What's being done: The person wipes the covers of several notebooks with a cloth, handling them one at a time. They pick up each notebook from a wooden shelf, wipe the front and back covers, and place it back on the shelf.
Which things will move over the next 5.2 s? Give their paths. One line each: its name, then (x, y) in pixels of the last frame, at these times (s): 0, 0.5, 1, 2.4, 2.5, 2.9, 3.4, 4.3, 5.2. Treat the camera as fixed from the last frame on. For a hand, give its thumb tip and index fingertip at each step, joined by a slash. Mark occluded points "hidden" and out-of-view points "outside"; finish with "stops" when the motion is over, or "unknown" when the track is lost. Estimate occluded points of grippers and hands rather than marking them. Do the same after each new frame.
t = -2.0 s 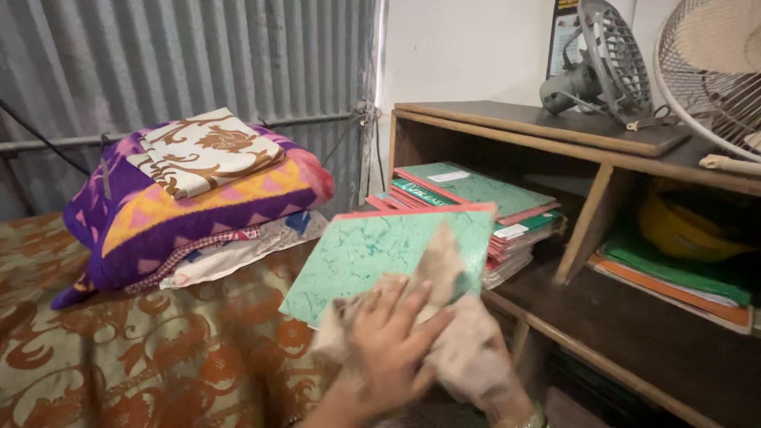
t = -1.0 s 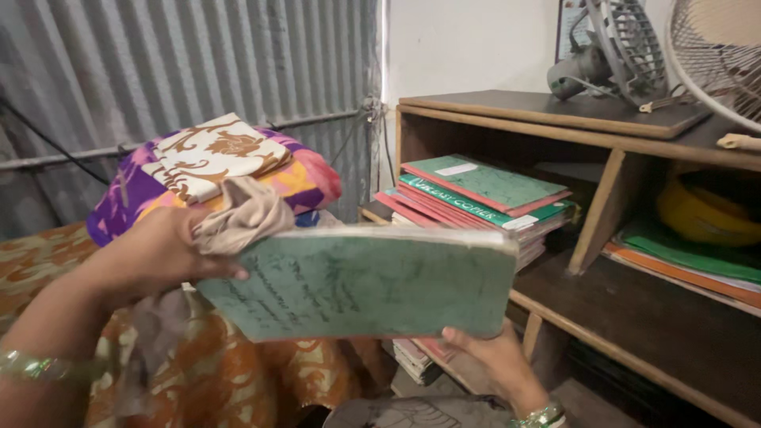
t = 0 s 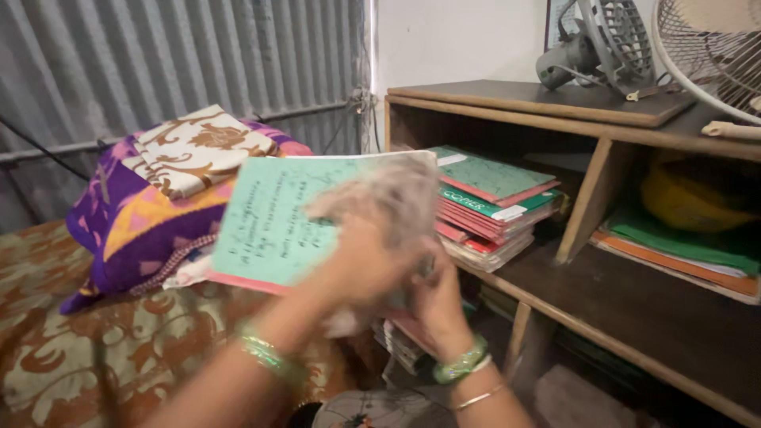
beige cloth: (398, 202) (321, 166) (403, 227) (384, 349) (397, 357) (374, 343) (378, 342) (375, 339) (372, 149)
green notebook with handwriting: (323, 228) (330, 254) (358, 257) (412, 297) (422, 299) (429, 282) (421, 294) (420, 290) (428, 257)
left hand: (421, 232)/(370, 180) (319, 186)/(301, 166) (370, 268)/(389, 239) (347, 316)/(361, 312) (360, 324)/(374, 320) (341, 323)/(355, 315) (345, 321)/(355, 318) (344, 318)/(358, 312) (376, 155)/(380, 156)
right hand: (412, 260)/(401, 239) (418, 283)/(425, 247) (431, 285)/(442, 254) (449, 319)/(457, 304) (454, 315)/(464, 300) (454, 307)/(463, 293) (444, 333)/(456, 310) (437, 328)/(455, 310) (504, 203)/(500, 185)

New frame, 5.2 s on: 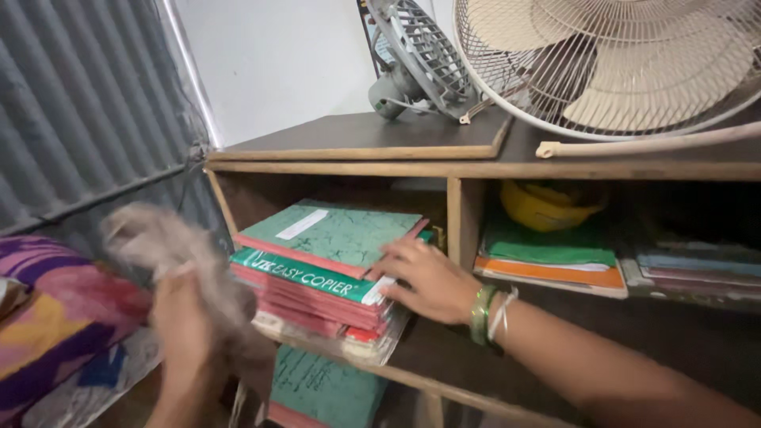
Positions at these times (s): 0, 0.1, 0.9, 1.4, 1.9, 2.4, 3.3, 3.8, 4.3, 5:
beige cloth: (184, 262) (285, 195) (307, 199) (259, 217) (275, 220) (367, 238) (193, 217) (228, 167) (378, 219) (286, 243)
green notebook with white label: (331, 234) (331, 234) (331, 234) (331, 234) (335, 243) (317, 235) (328, 225) (310, 252) (307, 269) (322, 268)
left hand: (190, 271)/(203, 265) (297, 220)/(295, 217) (323, 209)/(312, 203) (272, 219)/(259, 221) (299, 227)/(286, 228) (386, 263)/(384, 250) (181, 239)/(185, 216) (203, 172)/(206, 149) (391, 226)/(388, 210) (324, 244)/(313, 226)
right hand: (381, 290)/(371, 264) (392, 294)/(381, 263) (387, 277)/(379, 251) (383, 281)/(382, 256) (388, 285)/(393, 258) (391, 290)/(409, 261) (394, 263)/(414, 217) (387, 246)/(387, 240) (398, 255)/(390, 256) (403, 245)/(393, 245)

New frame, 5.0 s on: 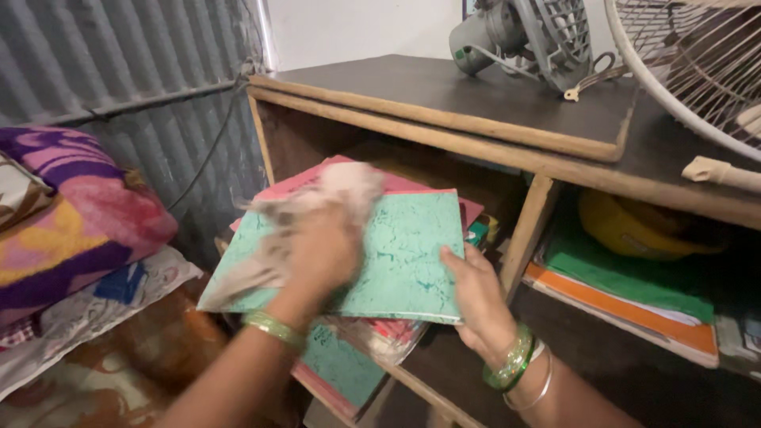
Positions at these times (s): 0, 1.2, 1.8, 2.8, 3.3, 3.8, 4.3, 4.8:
beige cloth: (309, 214) (13, 309) outside (178, 385) (188, 385) (188, 388) (188, 383) (201, 378)
green notebook with white label: (345, 256) (152, 361) outside (326, 351) (332, 332) (318, 329) (325, 330) (325, 349)
left hand: (352, 224)/(343, 199) outside outside (159, 389)/(150, 371) (170, 388)/(163, 372) (165, 392)/(159, 374) (163, 390)/(156, 371) (177, 382)/(170, 362)
right hand: (444, 250)/(433, 244) (347, 350)/(335, 281) outside (375, 370)/(379, 378) (381, 350)/(392, 359) (369, 348)/(383, 346) (371, 352)/(384, 353) (318, 390)/(343, 366)

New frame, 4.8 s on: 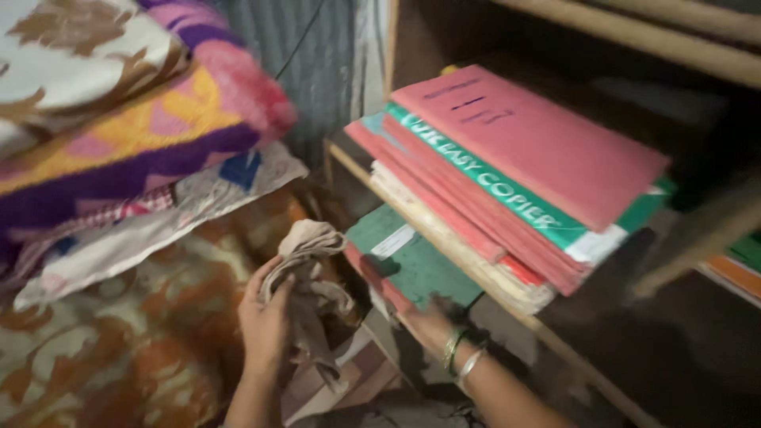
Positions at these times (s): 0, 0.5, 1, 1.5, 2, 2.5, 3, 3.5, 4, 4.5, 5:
beige cloth: (312, 279) (391, 205) (659, 143) (532, 102) (441, 70) (383, 116) (252, 188) (227, 81) (644, 162) (436, 105) (522, 155)
pink folder with handwriting: (526, 143) (526, 143) (526, 143) (526, 143) (526, 143) (514, 163) (474, 227) (492, 179) (484, 189) (529, 186) (499, 185)
left hand: (291, 279)/(282, 258) (367, 205)/(359, 178) (682, 180)/(669, 162) (554, 116)/(550, 106) (458, 79)/(435, 63) (389, 133)/(369, 106) (285, 140)/(292, 153) (192, 6)/(222, 29) (673, 201)/(656, 157) (466, 103)/(429, 104) (576, 174)/(546, 161)
right hand: (402, 311)/(425, 294) (558, 251)/(557, 218) (599, 235)/(598, 194) (615, 236)/(600, 198) (604, 235)/(601, 193) (636, 259)/(612, 219) (621, 257)/(630, 226) (646, 231)/(612, 222) (653, 217)/(628, 213) (651, 209)/(623, 204) (667, 210)/(635, 206)

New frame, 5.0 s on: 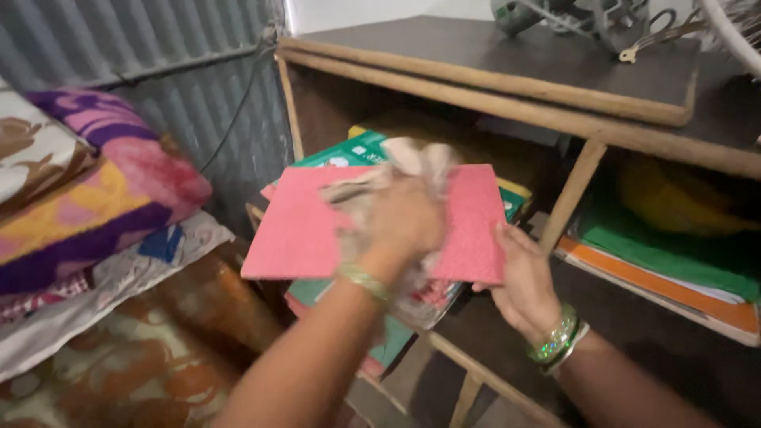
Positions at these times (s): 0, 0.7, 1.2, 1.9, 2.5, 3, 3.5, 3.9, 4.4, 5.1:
beige cloth: (392, 196) (306, 251) (33, 312) (72, 371) (182, 369) (200, 365) (223, 343) (235, 310) (304, 225) (419, 169)
pink folder with handwriting: (375, 224) (396, 224) (198, 321) (223, 405) (355, 331) (356, 298) (349, 303) (357, 321) stops
left hand: (434, 206)/(415, 198) (303, 282)/(312, 264) (23, 349)/(10, 325) (47, 390)/(47, 353) (167, 366)/(156, 346) (186, 357)/(176, 341) (208, 347)/(200, 324) (222, 319)/(217, 296) (296, 231)/(289, 199) (430, 173)/(431, 151)
right hand: (499, 224)/(480, 224) (506, 225)/(487, 213) (365, 315)/(343, 276) (333, 408)/(334, 390) (412, 351)/(417, 341) (390, 323)/(393, 328) (374, 344)/(382, 338) (299, 361)/(309, 306) (420, 284)/(422, 233) (432, 290)/(438, 241)

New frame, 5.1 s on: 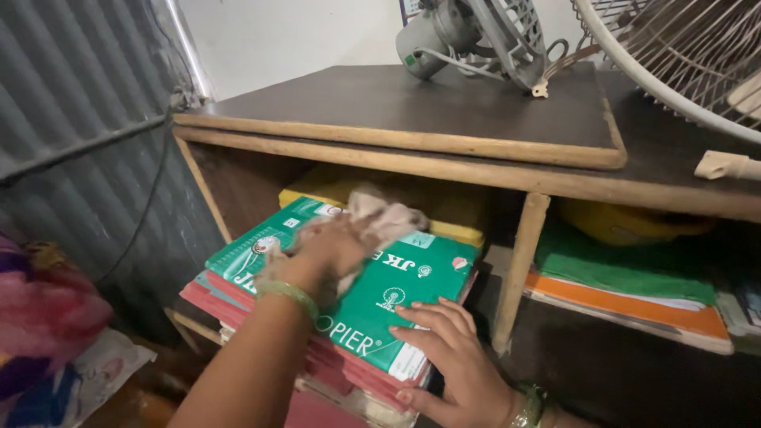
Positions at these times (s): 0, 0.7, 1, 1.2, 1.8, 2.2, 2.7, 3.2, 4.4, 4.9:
beige cloth: (363, 232) (225, 257) (204, 326) (152, 351) (206, 302) (369, 304) (221, 282) (359, 387) outside outside
green JK Easy Copier paper pack: (357, 279) (357, 279) (340, 302) (312, 326) (332, 316) (330, 324) (357, 325) (324, 312) outside outside
left hand: (375, 236)/(373, 208) (238, 255)/(214, 239) (193, 289)/(176, 280) (135, 316)/(142, 307) (167, 214)/(175, 209) (465, 301)/(458, 256) (279, 249)/(256, 231) (468, 380)/(430, 325) outside outside
right hand: (400, 394)/(395, 328) (390, 401)/(392, 340) (413, 388)/(412, 338) (423, 364)/(414, 324) (450, 288)/(430, 291) (456, 298)/(444, 289) (451, 301)/(441, 291) (456, 327)/(457, 284) outside outside

